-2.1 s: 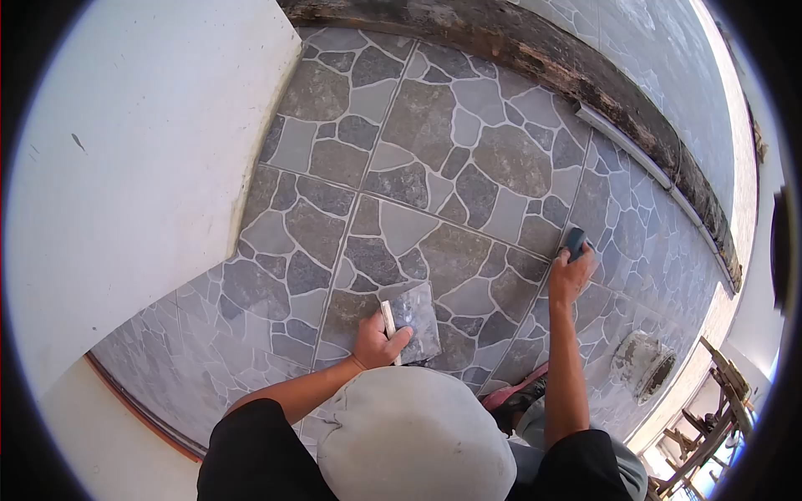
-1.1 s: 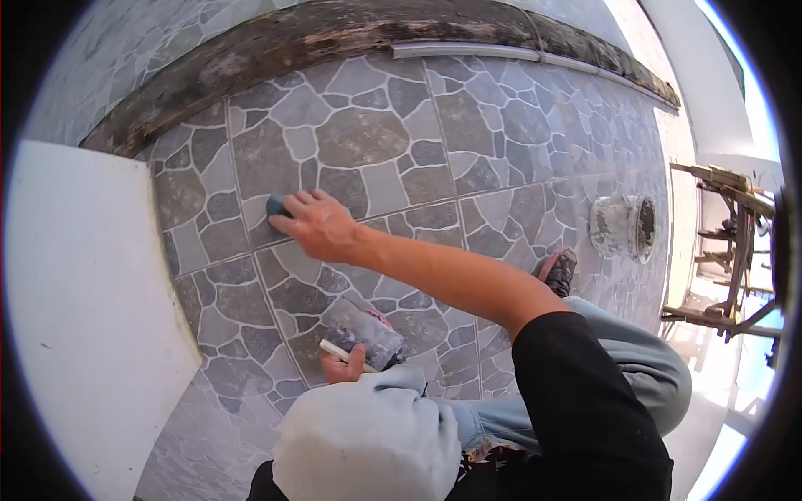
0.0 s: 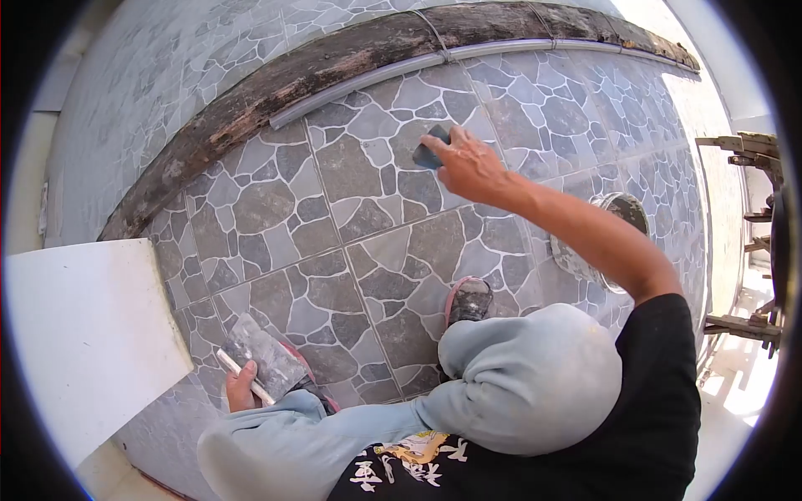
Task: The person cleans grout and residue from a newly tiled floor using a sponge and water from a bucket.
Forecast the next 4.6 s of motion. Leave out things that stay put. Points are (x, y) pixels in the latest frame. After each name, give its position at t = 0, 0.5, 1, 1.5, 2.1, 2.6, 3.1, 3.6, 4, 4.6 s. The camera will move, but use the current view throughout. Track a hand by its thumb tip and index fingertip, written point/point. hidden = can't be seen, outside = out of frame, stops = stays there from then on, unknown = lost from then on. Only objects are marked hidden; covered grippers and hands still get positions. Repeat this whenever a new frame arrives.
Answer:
blue-green sponge: (431, 148) (473, 91) (544, 91) (526, 181) (452, 212) (346, 235) (416, 224) (334, 224) (518, 230) (543, 235)
metal trowel with pale handle: (263, 358) (274, 331) (165, 54) (171, 138) (153, 202) (176, 168) (164, 193) (180, 174) (160, 193) (233, 95)
left hand: (247, 367)/(251, 356) (263, 335)/(263, 324) (166, 46)/(155, 59) (168, 132)/(166, 138) (144, 197)/(148, 198) (169, 162)/(172, 165) (161, 188)/(162, 192) (178, 169)/(176, 174) (156, 187)/(155, 189) (231, 88)/(227, 94)
right hand: (447, 167)/(426, 138) (469, 103)/(473, 94) (537, 103)/(539, 103) (533, 193)/(532, 179) (470, 224)/(463, 216) (369, 252)/(362, 245) (420, 239)/(416, 224) (350, 244)/(333, 234) (518, 249)/(516, 232) (538, 251)/(541, 234)

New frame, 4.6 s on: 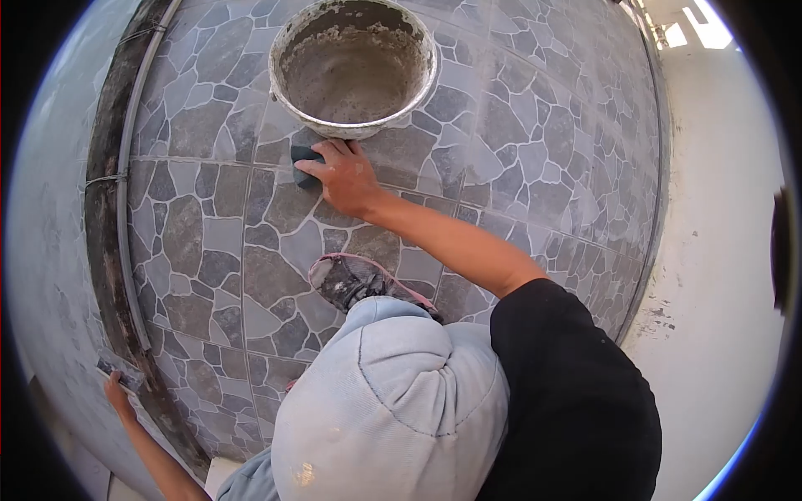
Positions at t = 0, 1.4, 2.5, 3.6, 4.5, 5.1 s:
blue-green sponge: (306, 165) (360, 184) (500, 211) (486, 209) (416, 187) (551, 239)
metal trowel with pale handle: (120, 373) (109, 370) (132, 395) (130, 403) (137, 398) (142, 417)
left hand: (115, 375)/(119, 377) (105, 370)/(109, 373) (127, 380)/(133, 381) (123, 396)/(127, 396) (129, 392)/(131, 391) (136, 409)/(142, 410)
right hand: (323, 179)/(302, 168) (378, 197)/(366, 191) (503, 227)/(507, 215) (494, 222)/(482, 211) (419, 204)/(414, 190) (542, 245)/(554, 242)

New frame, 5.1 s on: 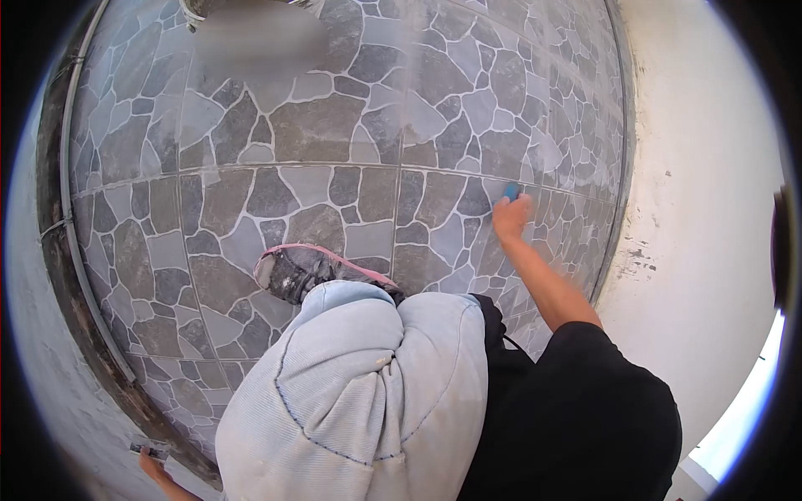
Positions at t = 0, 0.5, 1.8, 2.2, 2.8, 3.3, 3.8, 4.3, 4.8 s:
blue-green sponge: (513, 192) (484, 165) (139, 184) (205, 170) (191, 173) (382, 170) (96, 196) (383, 172) (128, 209)
metal trowel with pale handle: (149, 448) (164, 459) (138, 440) (165, 458) (146, 457) (184, 472) (131, 450) (182, 462) (144, 459)
left hand: (142, 443)/(147, 442) (155, 458)/(159, 458) (140, 447)/(142, 451) (156, 460)/(163, 461) (139, 458)/(146, 460) (175, 473)/(181, 475) (129, 454)/(134, 457) (175, 462)/(178, 464) (142, 463)/(148, 467)
right hand: (503, 199)/(516, 194) (502, 175)/(493, 169) (147, 181)/(134, 188) (218, 167)/(199, 177) (202, 169)/(191, 180) (413, 175)/(387, 181) (92, 190)/(87, 191) (413, 177)/(388, 180) (139, 195)/(126, 210)

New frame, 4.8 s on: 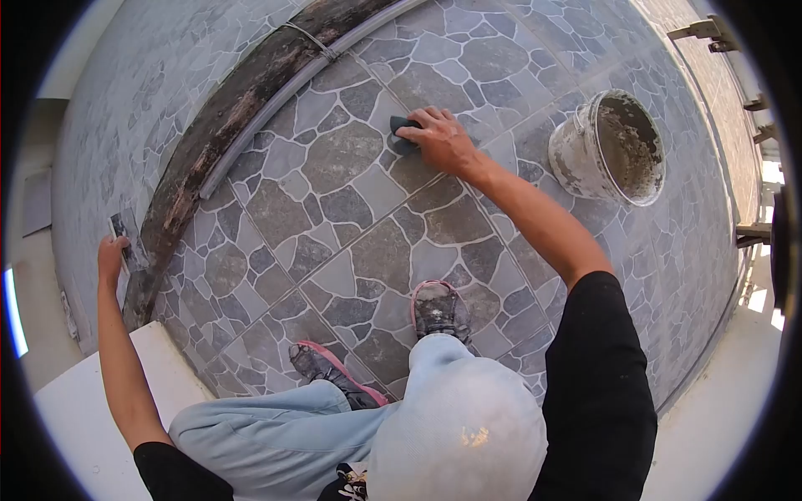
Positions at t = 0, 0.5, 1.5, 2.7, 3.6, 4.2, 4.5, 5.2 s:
blue-green sponge: (402, 134) (405, 117) (469, 186) (354, 136) (489, 209) (624, 252) (586, 286) (648, 216)
metal trowel with pale handle: (127, 239) (148, 338) (178, 345) (152, 195) (145, 223) (144, 216) (133, 244) (167, 72)
left hand: (121, 239)/(120, 246) (145, 339)/(145, 342) (172, 361)/(167, 355) (149, 211)/(143, 211) (140, 217)/(141, 221) (139, 215)/(137, 219) (134, 235)/(129, 232) (137, 28)/(122, 37)
right hand: (421, 140)/(401, 133) (421, 127)/(400, 117) (486, 199)/(464, 189) (374, 141)/(349, 139) (488, 233)/(487, 208) (622, 262)/(628, 250) (590, 301)/(591, 287) (650, 224)/(652, 219)

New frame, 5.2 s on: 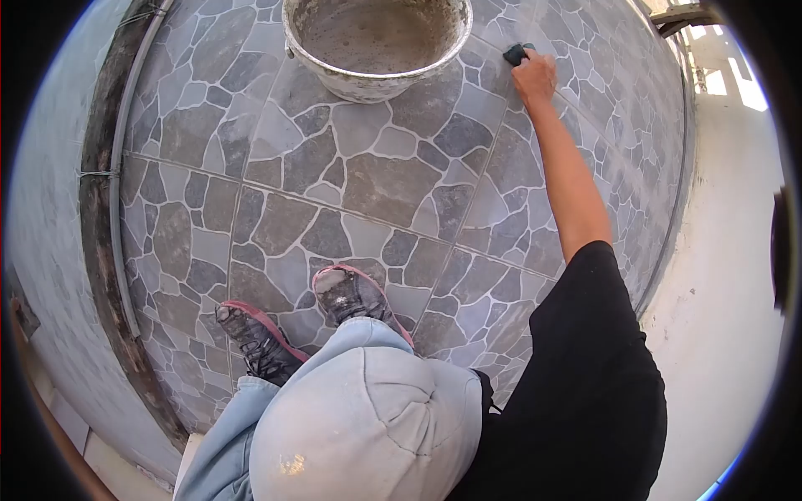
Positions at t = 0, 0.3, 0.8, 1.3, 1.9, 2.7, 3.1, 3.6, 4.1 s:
blue-green sponge: (516, 54) (466, 199) (663, 117) (518, 33) (367, 7) (575, 65) (475, 203) (462, 176) (503, 44)
metal trowel with pale handle: (50, 291) (27, 224) (97, 110) (71, 206) (67, 191) (58, 204) (57, 247) (51, 190) (55, 199)
right hand: (523, 61)/(524, 54) (480, 206)/(470, 196) (674, 97)/(629, 68) (352, 61)/(355, 56) outside (593, 42)/(565, 43) (478, 220)/(486, 199) (466, 198)/(463, 173) (508, 54)/(506, 39)

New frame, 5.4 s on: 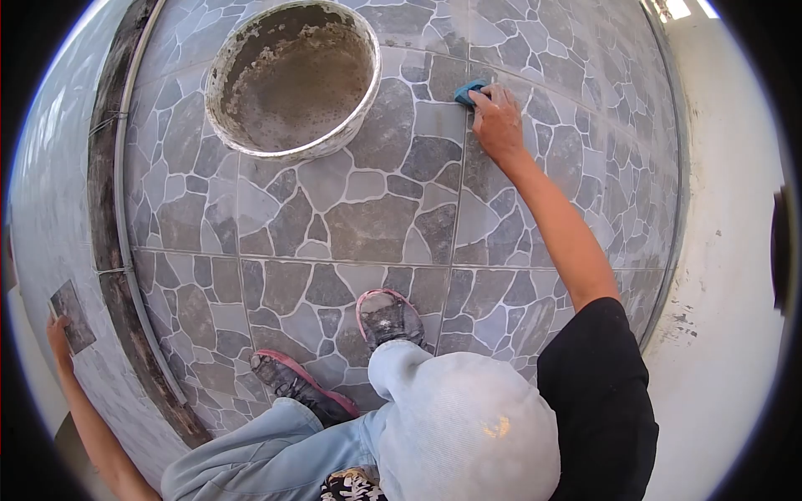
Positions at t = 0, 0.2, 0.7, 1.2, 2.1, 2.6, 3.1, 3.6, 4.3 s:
blue-green sponge: (471, 93) (473, 61) (454, 77) (459, 185) (457, 180) (461, 143) (453, 133) (453, 140) (439, 160)
metal trowel with pale handle: (71, 317) (78, 322) (68, 293) (435, 140) (462, 83) (249, 76) (53, 163) (78, 281) (69, 315)
left hand: (61, 316)/(65, 318) (68, 321)/(70, 319) (54, 294)/(57, 285) (437, 129)/(430, 130) (461, 75)/(445, 69) outside (40, 173)/(45, 155) (68, 276)/(70, 276) (60, 305)/(63, 310)
right hand: (478, 105)/(469, 94) (482, 67)/(473, 56) (463, 82)/(455, 67) (463, 206)/(457, 188) (463, 201)/(458, 183) (467, 158)/(459, 142) (466, 137)/(455, 124) (465, 154)/(451, 146) (452, 175)/(439, 155)

